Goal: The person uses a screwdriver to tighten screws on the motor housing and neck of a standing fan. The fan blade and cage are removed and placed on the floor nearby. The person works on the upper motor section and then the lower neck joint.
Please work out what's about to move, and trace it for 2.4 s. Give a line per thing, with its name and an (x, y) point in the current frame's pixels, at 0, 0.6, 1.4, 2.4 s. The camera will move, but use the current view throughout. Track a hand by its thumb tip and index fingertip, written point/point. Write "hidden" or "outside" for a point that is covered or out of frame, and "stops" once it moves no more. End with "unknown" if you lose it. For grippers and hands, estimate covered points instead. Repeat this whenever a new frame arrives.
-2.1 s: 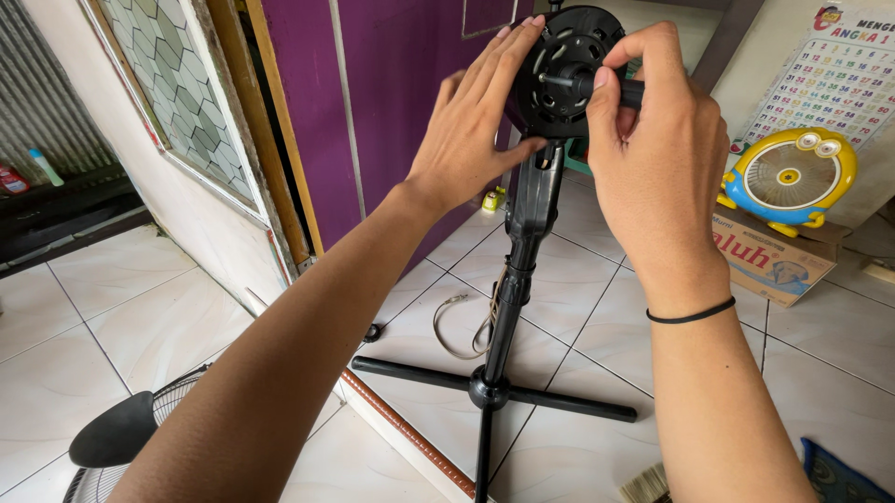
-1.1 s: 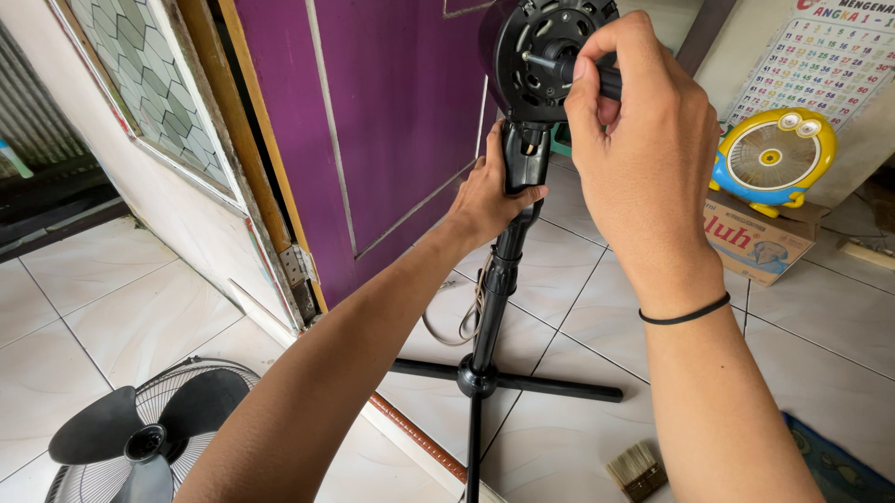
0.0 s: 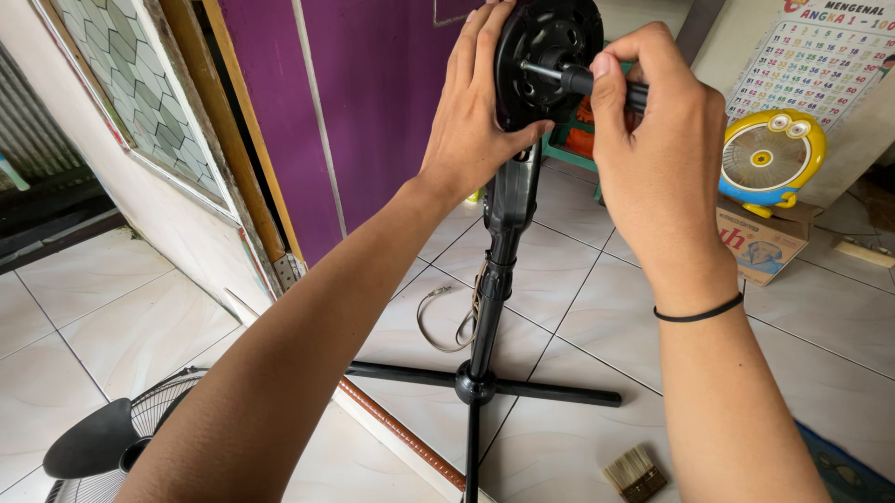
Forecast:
left hand: (549, 133)/(504, 1) (546, 122)/outside (536, 125)/outside (536, 123)/outside
right hand: (595, 57)/(604, 67) (599, 60)/(615, 65) (578, 61)/(594, 49) (578, 57)/(598, 39)

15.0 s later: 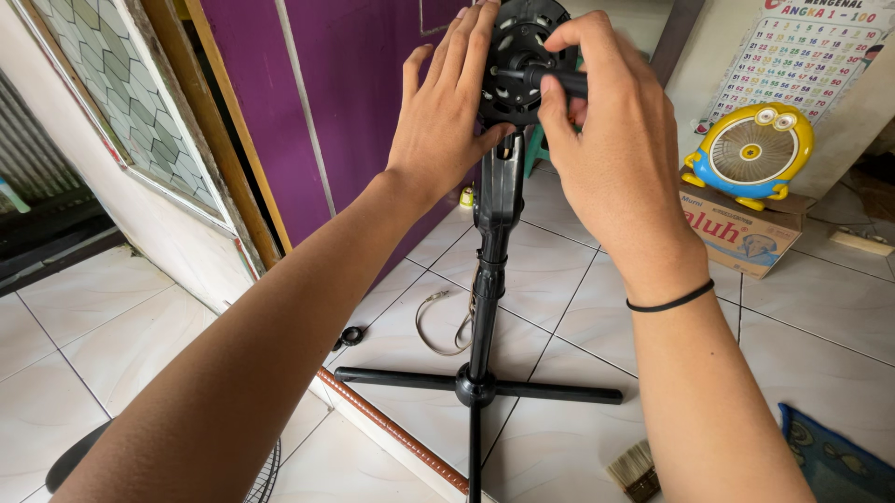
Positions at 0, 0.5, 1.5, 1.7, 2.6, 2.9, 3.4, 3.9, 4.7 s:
right hand: (545, 85)/(562, 55) (548, 69)/(559, 58) (549, 53)/(562, 55) (543, 74)/(558, 57) (539, 77)/(551, 59) (540, 74)/(554, 51) (540, 66)/(553, 56) (552, 70)/(563, 61) (540, 82)/(556, 58)

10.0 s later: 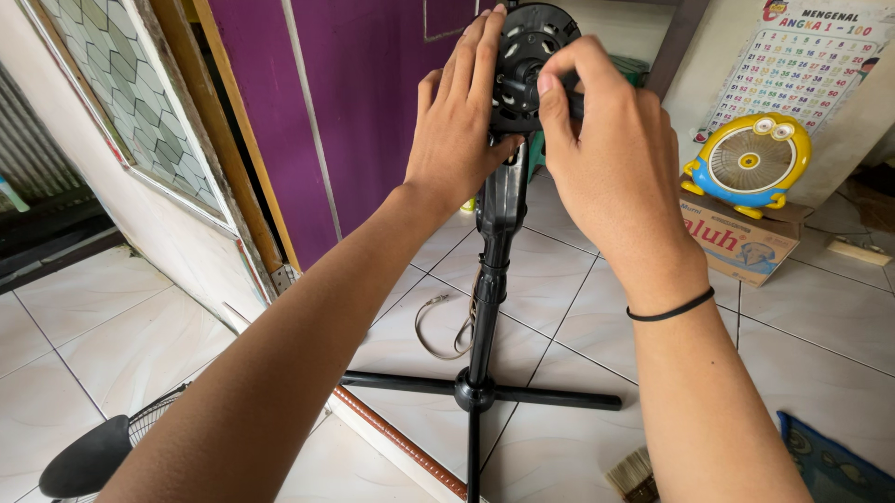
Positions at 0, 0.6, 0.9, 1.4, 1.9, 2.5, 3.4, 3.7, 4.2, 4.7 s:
left hand: (513, 145)/(497, 15) (515, 144)/(493, 18) (515, 145)/(494, 19) (514, 145)/(495, 18) (513, 145)/(496, 19) (517, 143)/(497, 22) (519, 141)/(494, 33) stops

